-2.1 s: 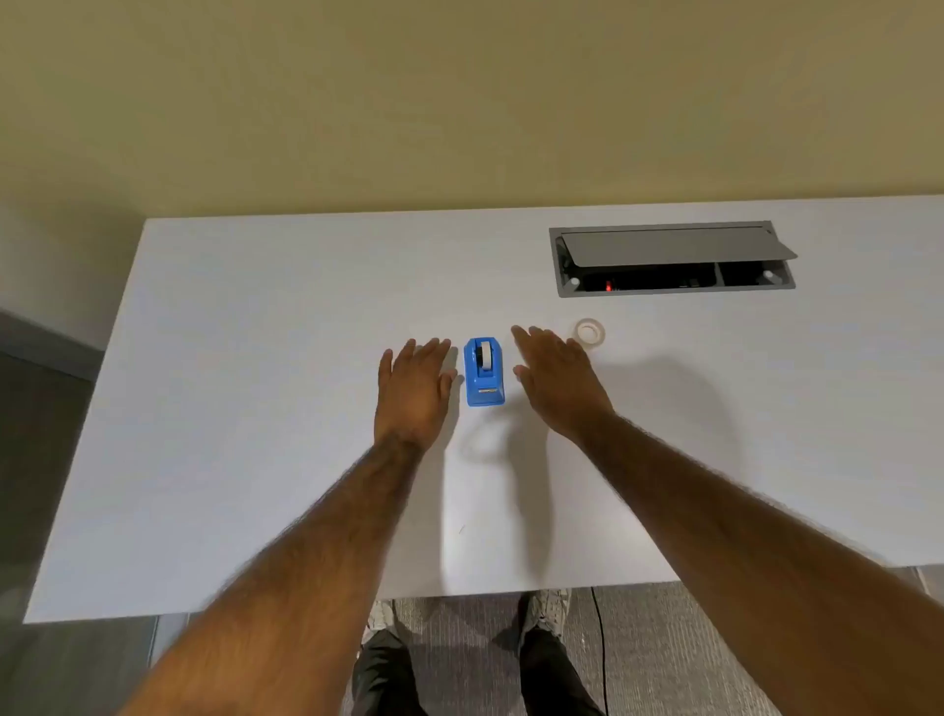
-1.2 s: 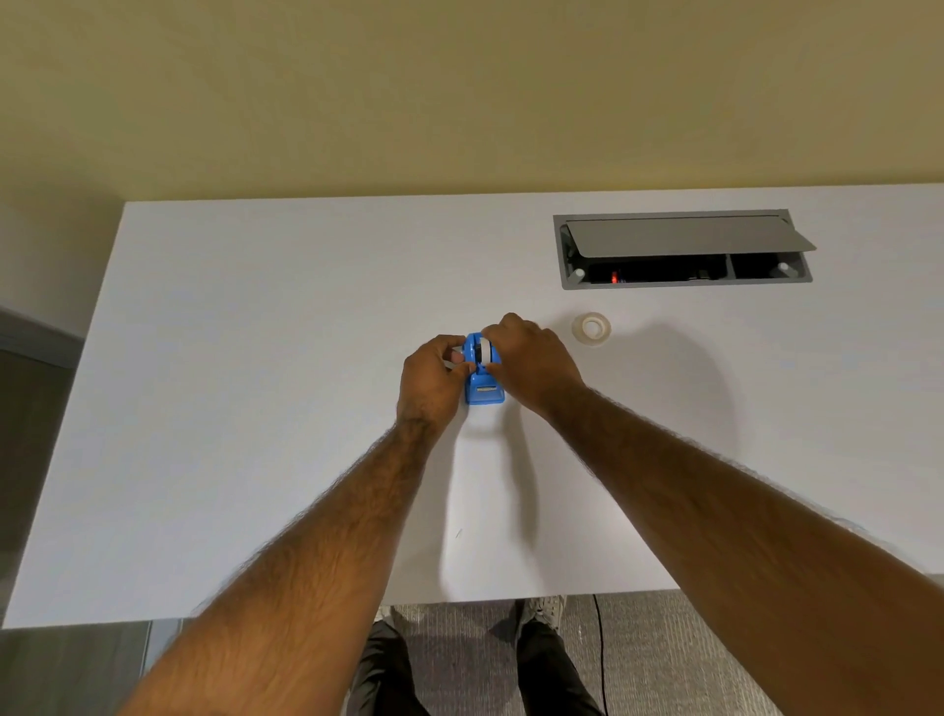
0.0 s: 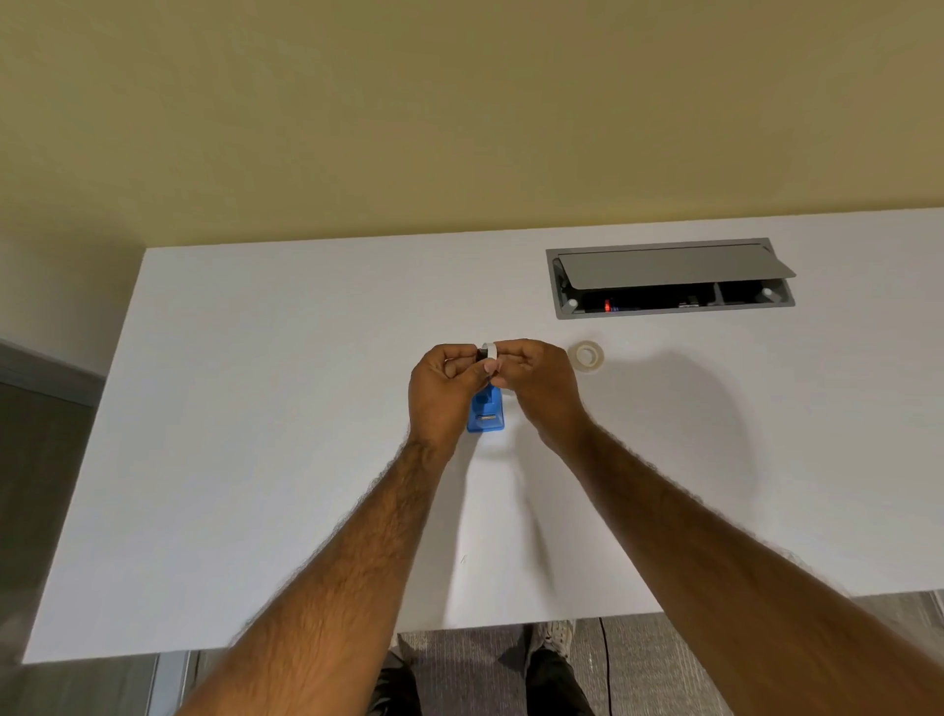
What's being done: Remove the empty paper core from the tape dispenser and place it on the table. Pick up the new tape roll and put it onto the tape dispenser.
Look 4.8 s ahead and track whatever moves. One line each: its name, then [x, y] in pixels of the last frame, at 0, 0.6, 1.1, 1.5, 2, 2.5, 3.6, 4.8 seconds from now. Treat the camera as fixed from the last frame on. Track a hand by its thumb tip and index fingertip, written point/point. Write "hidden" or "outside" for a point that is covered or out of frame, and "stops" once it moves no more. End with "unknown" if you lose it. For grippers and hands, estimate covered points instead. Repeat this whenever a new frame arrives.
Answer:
empty white paper tape core: [491, 351] [482, 344] [475, 341] [477, 343] [471, 314] stops
small black spindle: [482, 353] [474, 346] [482, 345] [487, 345] [498, 363] [497, 376] [480, 347] [472, 358]
left hand: [489, 362]/[476, 355] [479, 353]/[470, 353] [473, 340]/[470, 351] [479, 349]/[468, 355] [484, 323]/[469, 301] [487, 325]/[476, 301] [471, 357]/[473, 344] [462, 365]/[467, 350]
right hand: [499, 362]/[492, 365] [492, 347]/[484, 345] [491, 348]/[485, 338] [484, 352]/[490, 346] [505, 372]/[510, 365] [500, 385]/[509, 378] [483, 355]/[487, 345] [594, 371]/[584, 352]

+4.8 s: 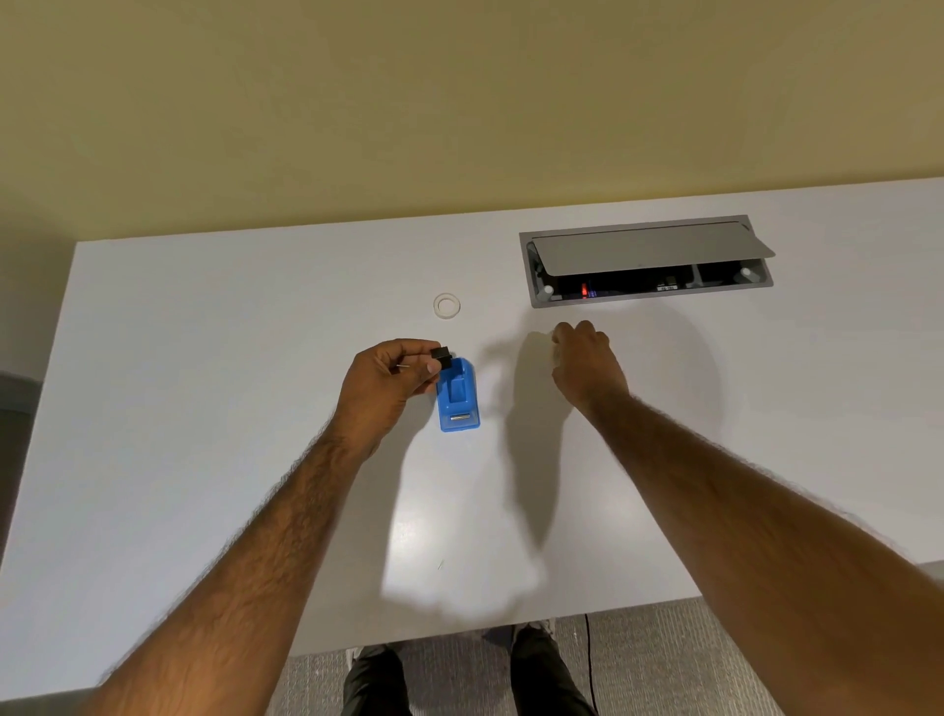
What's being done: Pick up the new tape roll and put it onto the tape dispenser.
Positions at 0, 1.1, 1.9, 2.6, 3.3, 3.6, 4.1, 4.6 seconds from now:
small black spindle: [441, 357] [433, 352] [444, 363] [453, 371] [449, 377] stops
beige tape roll: [558, 341] [442, 355] [449, 368] [459, 368] [453, 374] stops
left hand: [430, 365]/[435, 349] [428, 364]/[436, 348] [434, 372]/[440, 361] [431, 388]/[431, 373] [434, 387]/[439, 379] [435, 388]/[438, 378] [435, 389]/[438, 379] [437, 388]/[437, 369]
right hand: [571, 363]/[560, 342] [440, 367]/[441, 330] [448, 389]/[445, 343] [463, 383]/[457, 363] [455, 386]/[454, 364] [456, 387]/[451, 356] [458, 394]/[451, 360] [468, 391]/[457, 353]

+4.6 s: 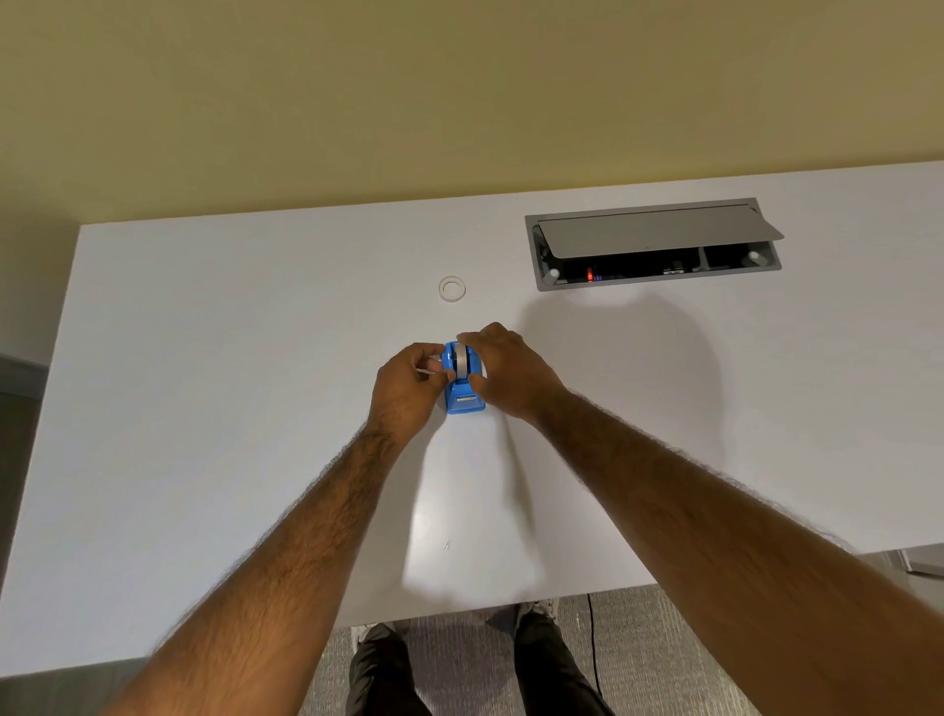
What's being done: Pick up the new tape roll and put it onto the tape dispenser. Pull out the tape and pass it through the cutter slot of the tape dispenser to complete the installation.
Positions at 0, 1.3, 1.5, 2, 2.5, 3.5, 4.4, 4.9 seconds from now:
left hand: [443, 369]/[443, 350] [463, 368]/[455, 342] stops
right hand: [474, 372]/[463, 334] [460, 342]/[464, 350] [461, 347]/[468, 353] [465, 333]/[467, 342] [461, 344]/[463, 346] [460, 341]/[462, 342] [464, 332]/[470, 343] [462, 355]/[468, 350]

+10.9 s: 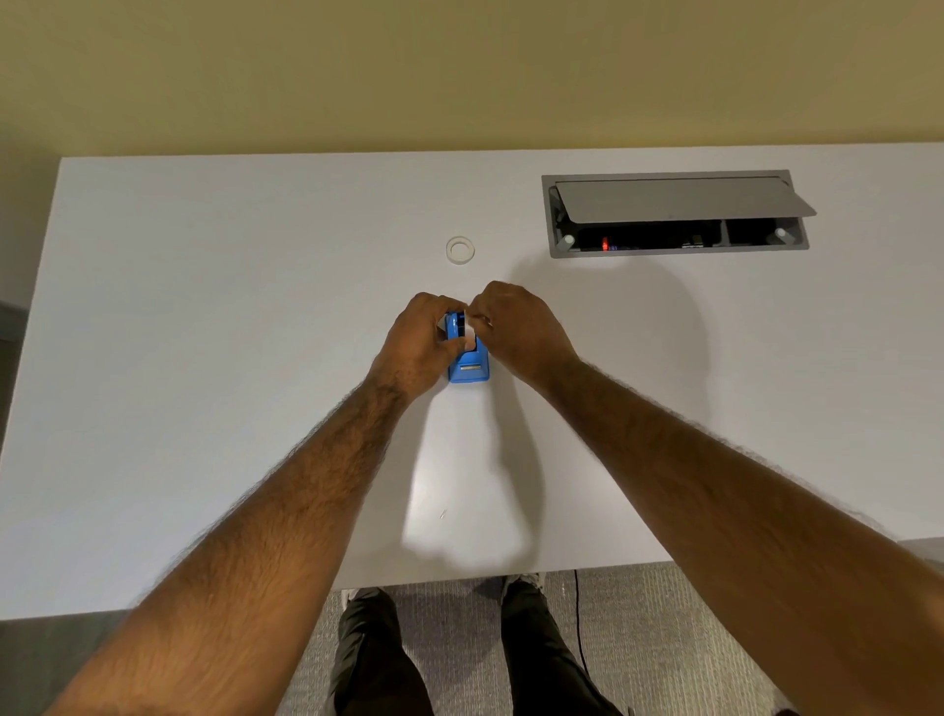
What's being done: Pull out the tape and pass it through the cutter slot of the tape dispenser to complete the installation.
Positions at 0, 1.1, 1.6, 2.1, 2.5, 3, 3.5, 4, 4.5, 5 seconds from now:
right hand: [478, 311]/[478, 316] [471, 305]/[479, 314] [472, 310]/[482, 319] [470, 308]/[479, 313] [476, 312]/[480, 318] [478, 313]/[482, 320] [473, 311]/[481, 317] [469, 321]/[476, 313] [467, 310]/[475, 311] [489, 340]/[470, 313]

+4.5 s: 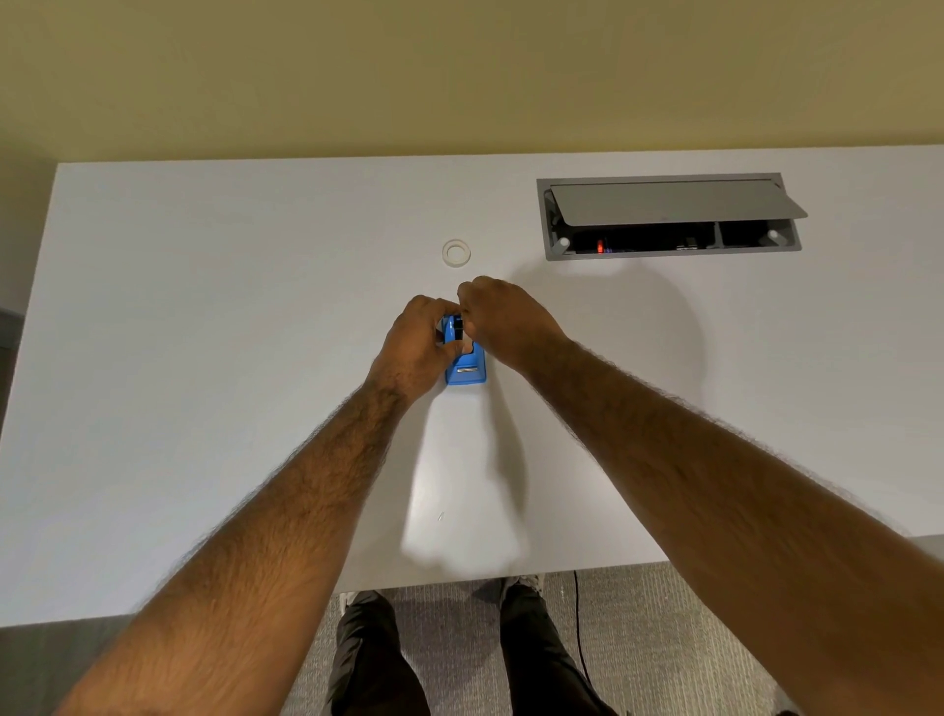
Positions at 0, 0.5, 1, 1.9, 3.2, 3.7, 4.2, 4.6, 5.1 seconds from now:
right hand: [464, 312]/[471, 313] [485, 342]/[467, 315] [476, 324]/[473, 323] [477, 309]/[471, 318] [472, 317]/[480, 326] [464, 319]/[474, 320] [475, 303]/[479, 306] [480, 342]/[471, 313] [475, 351]/[473, 336]

